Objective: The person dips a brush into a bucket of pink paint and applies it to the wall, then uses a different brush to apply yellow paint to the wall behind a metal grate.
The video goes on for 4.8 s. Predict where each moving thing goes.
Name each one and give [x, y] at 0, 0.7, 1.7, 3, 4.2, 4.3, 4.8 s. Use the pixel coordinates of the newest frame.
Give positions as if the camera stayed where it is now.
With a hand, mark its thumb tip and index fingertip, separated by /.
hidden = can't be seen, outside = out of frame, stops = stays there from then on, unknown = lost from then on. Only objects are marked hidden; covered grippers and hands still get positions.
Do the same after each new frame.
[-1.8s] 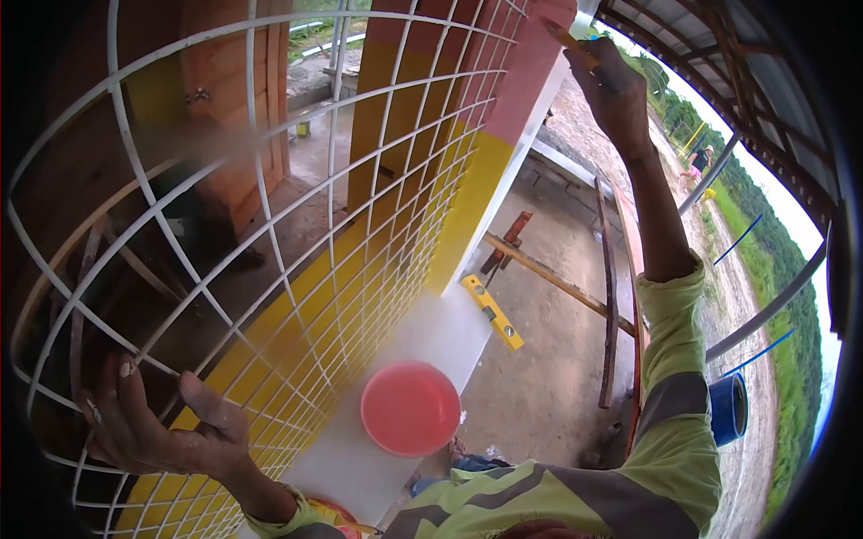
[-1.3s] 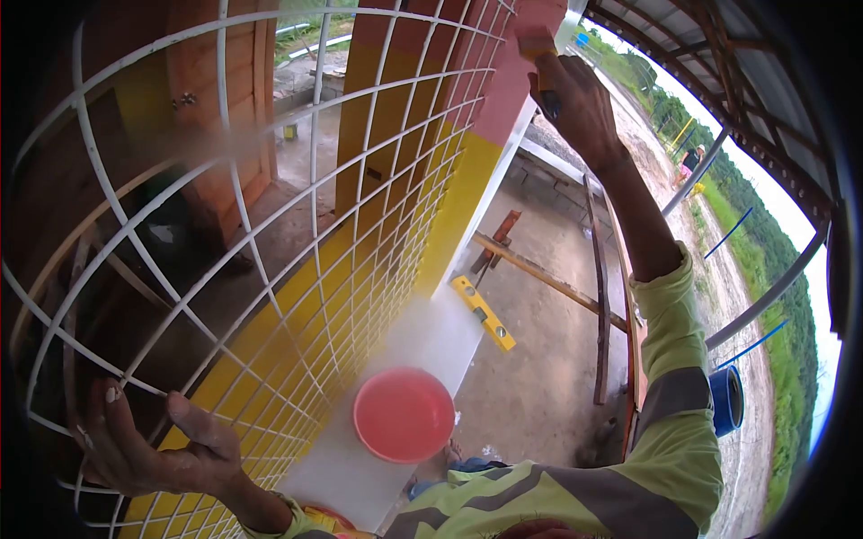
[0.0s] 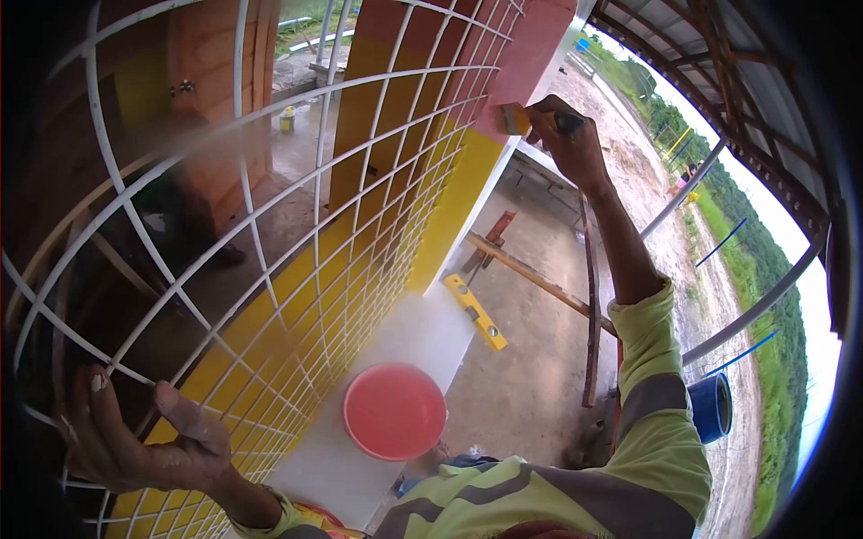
yellow-handled paintbrush with pink bristles: [529, 120] [529, 94] [516, 150] [517, 391] [538, 351] [544, 345] [567, 372]
left hand: [146, 386]/[92, 370] [151, 388]/[94, 371] [142, 392]/[91, 367] [541, 389]/[529, 387] [558, 339]/[540, 343] [561, 333]/[544, 337] [576, 357]/[564, 357]
right hand: [532, 113]/[529, 113] [528, 117]/[520, 105] [518, 172]/[511, 162] [550, 217]/[543, 217] [534, 91]/[547, 57] [530, 100]/[537, 80] [591, 86]/[608, 60]

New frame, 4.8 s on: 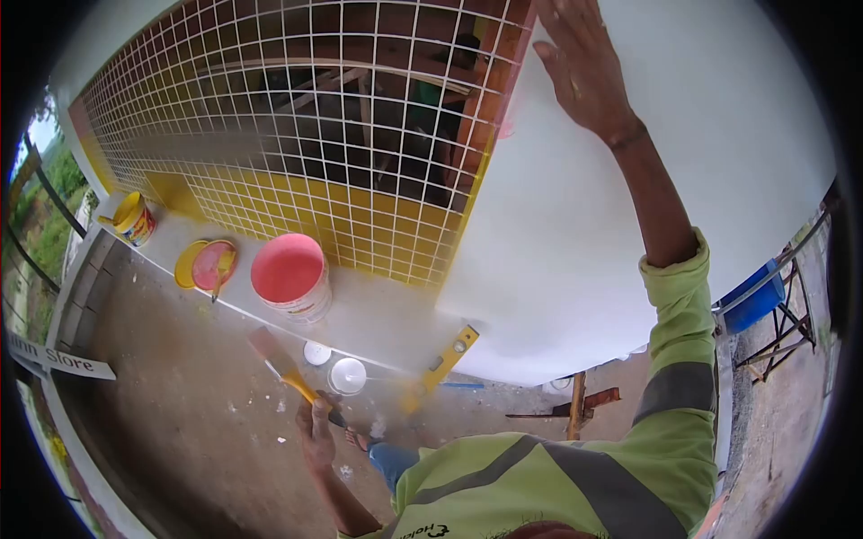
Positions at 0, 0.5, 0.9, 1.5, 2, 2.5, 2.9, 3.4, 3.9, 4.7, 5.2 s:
yellow-handled paintbrush with pink bristles: [295, 381] [310, 371] [292, 401] [320, 345] [371, 267] [314, 268] [298, 273] [301, 327] [345, 325] [369, 341] [350, 305]
left hand: [316, 399]/[330, 400] [331, 390]/[344, 392] [314, 420]/[327, 418] [344, 383]/[359, 379] [394, 297]/[422, 289] [350, 277]/[365, 259] [312, 277]/[334, 275] [314, 339]/[341, 335] [362, 342]/[392, 338] [389, 339]/[412, 330] [371, 302]/[390, 300]
right hand: [534, 43]/outside [434, 120]/[422, 65] [390, 307]/[365, 249] [585, 226]/[559, 240] [405, 283]/[410, 249] [440, 310]/[381, 306] [476, 319]/[433, 314] [501, 296]/[492, 329] [493, 308]/[488, 337] [428, 337]/[427, 308] [428, 371]/[409, 341]

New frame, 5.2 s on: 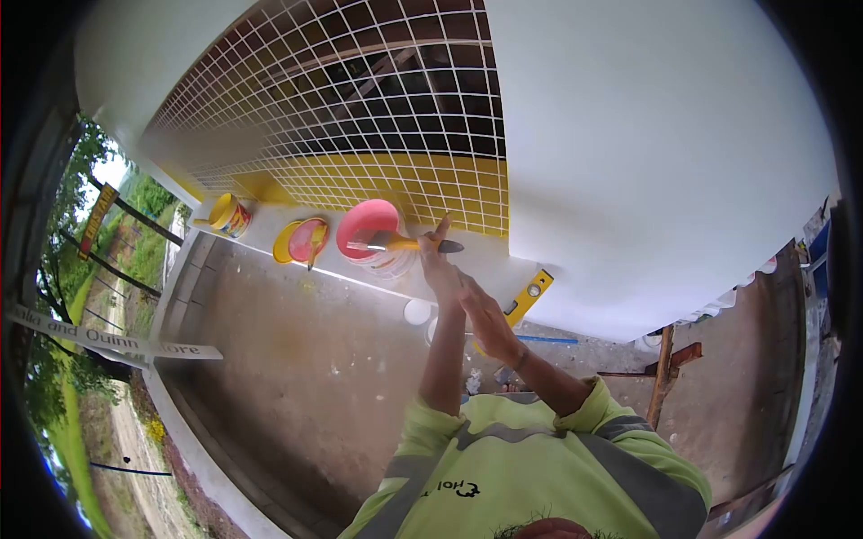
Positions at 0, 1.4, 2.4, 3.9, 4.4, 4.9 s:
yellow-handled paintbrush with pink bristles: [402, 244] [368, 300] [337, 364] [341, 352] [291, 382] [304, 331]
left hand: [418, 239]/[438, 237] [376, 297]/[392, 289] [345, 364]/[358, 357] [347, 358]/[364, 355] [299, 384]/[314, 386] [307, 350]/[313, 352]
right hand: [462, 293]/[452, 271] [516, 180]/[511, 210] [436, 96]/[408, 127] [530, 242]/[466, 229] [330, 354]/[323, 327] [308, 355]/[298, 339]

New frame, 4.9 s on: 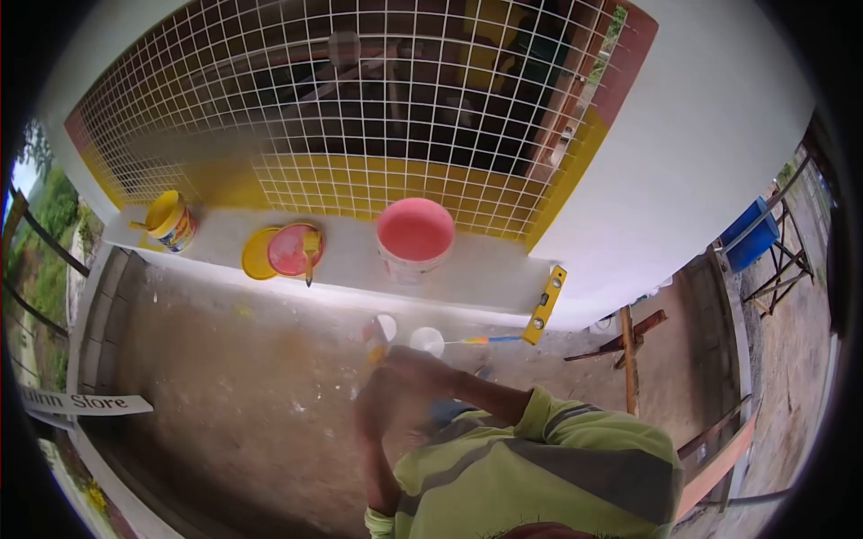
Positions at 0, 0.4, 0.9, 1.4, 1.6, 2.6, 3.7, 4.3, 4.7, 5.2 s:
yellow-handled paintbrush with pink bristles: [378, 354] [396, 283] [392, 231] [422, 268] [398, 254] [390, 199] outside outside outside outside
left hand: [392, 377]/[385, 381] [306, 379]/[313, 376] [255, 339]/[264, 349] [255, 304]/[261, 314] [247, 318]/[255, 328] [173, 151]/[175, 148] [231, 82]/[241, 52] unknown
right hand: [395, 384]/[380, 366] [393, 282]/[402, 278] [414, 230]/[402, 231] [436, 278]/[432, 275] [413, 265]/[408, 262] [384, 221]/[386, 216] outside [340, 4]/outside outside [322, 10]/outside

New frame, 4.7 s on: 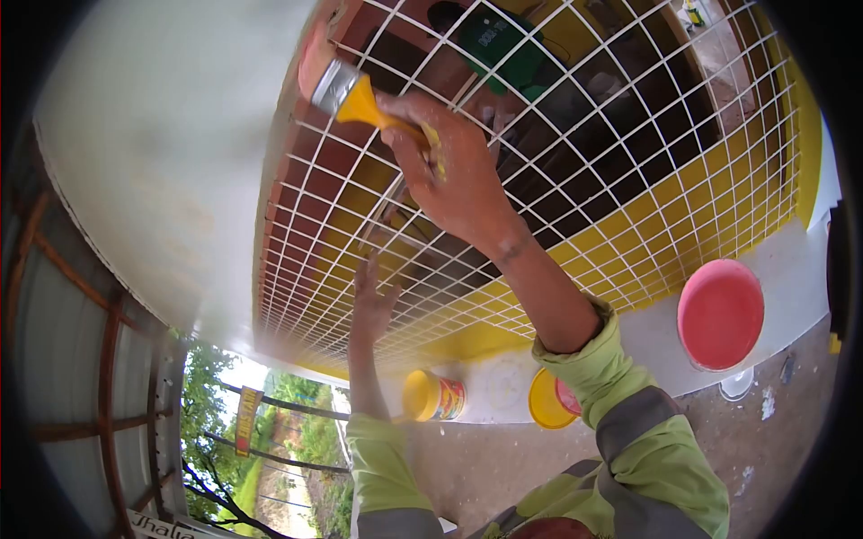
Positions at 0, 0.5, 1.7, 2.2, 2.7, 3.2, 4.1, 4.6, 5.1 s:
yellow-handled paintbrush with pink bristles: [361, 104] [365, 133] [371, 55] [382, 97] [314, 145] [308, 186] [752, 210] [795, 221] hidden
right hand: [395, 135]/[388, 107] [401, 166]/[394, 135] [415, 87]/[416, 75] [419, 113]/[424, 113] [317, 157]/[339, 145] [328, 221]/[351, 183] [768, 258]/[756, 222] [806, 283]/[798, 240] unknown

